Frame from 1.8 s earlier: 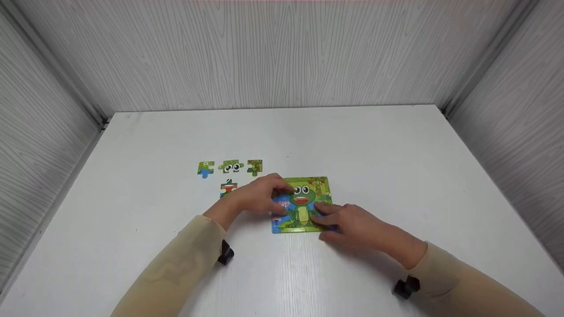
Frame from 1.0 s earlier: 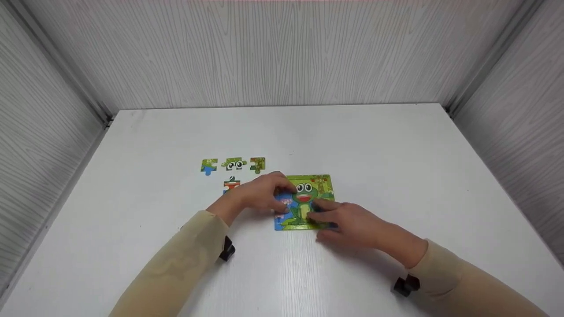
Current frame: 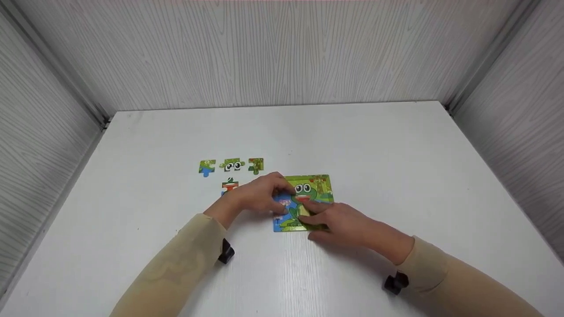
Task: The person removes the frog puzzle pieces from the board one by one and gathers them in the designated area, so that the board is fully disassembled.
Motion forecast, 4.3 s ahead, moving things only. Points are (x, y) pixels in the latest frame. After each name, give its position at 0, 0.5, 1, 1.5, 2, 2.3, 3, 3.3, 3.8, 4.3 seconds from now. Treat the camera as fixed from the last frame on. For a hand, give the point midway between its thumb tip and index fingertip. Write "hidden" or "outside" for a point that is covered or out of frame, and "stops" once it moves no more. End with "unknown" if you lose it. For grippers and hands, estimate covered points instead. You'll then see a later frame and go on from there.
puzzle piece with pink lotus: (286, 203) (286, 202) (286, 201) (286, 200) (286, 200) (286, 200) (286, 199) (285, 197) (277, 185) (248, 172)
left hand: (288, 199) (288, 199) (288, 198) (288, 198) (289, 198) (288, 198) (288, 198) (286, 195) (275, 183) (247, 169)

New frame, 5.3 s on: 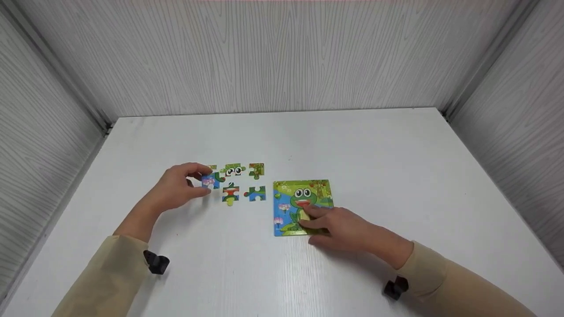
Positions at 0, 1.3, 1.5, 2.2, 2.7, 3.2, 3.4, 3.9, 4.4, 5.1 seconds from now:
puzzle piece with pink lotus: (211, 180) (207, 192) (207, 192) stops
left hand: (208, 177) (203, 188) (203, 188) (202, 188) (202, 189) (202, 190) (202, 190) (210, 180) (258, 181) (307, 203)

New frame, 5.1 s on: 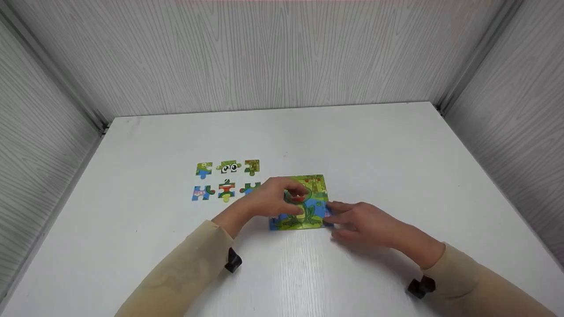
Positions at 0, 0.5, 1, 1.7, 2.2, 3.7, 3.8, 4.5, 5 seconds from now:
blue and green corner puzzle piece: (315, 215) (314, 214) (315, 214) (315, 215) (315, 213) (315, 203) (314, 201) (290, 190) (268, 189)
left hand: (302, 198) (311, 201) (309, 202) (311, 205) (310, 204) (309, 191) (308, 189) (282, 180) (260, 180)

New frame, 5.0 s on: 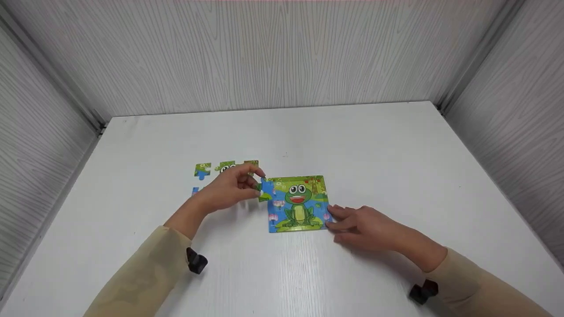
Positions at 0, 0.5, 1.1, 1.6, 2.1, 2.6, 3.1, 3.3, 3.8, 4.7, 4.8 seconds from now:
blue and green corner puzzle piece: (267, 191) (255, 201) (249, 211) (249, 211) (250, 213) (251, 214) stops
left hand: (259, 182) (248, 193) (243, 202) (243, 203) (244, 204) (245, 205) (245, 206) (245, 207) (245, 207) (257, 192) (265, 192)

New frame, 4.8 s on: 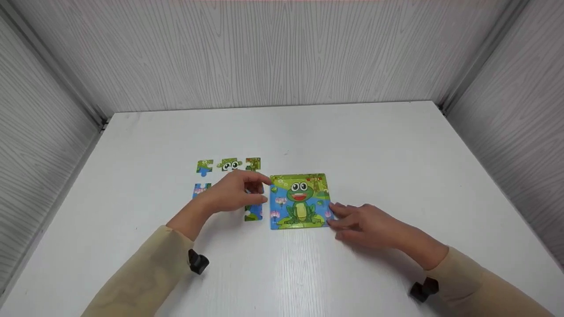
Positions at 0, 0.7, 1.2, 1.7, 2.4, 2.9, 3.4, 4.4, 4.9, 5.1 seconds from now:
left hand: (267, 189) (297, 203) (295, 207) stops
right hand: (329, 224) (329, 224) (325, 223) (316, 225) stops

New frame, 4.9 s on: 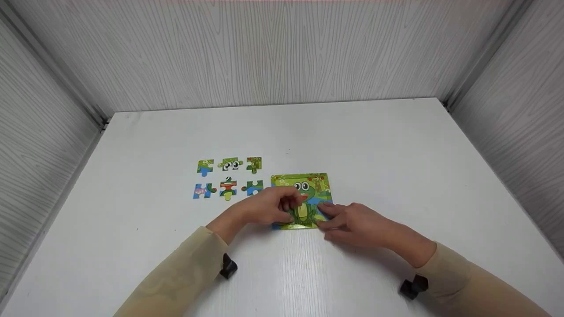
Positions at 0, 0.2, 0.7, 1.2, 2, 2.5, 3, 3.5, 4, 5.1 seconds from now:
puzzle piece with frog belly: (302, 214) (302, 214) (303, 213) (303, 212) (304, 209) (302, 204) (289, 195) (264, 190) (244, 194) (225, 210)
left hand: (293, 210) (293, 209) (294, 210) (295, 209) (297, 203) (294, 200) (280, 192) (257, 188) (235, 190) (215, 207)

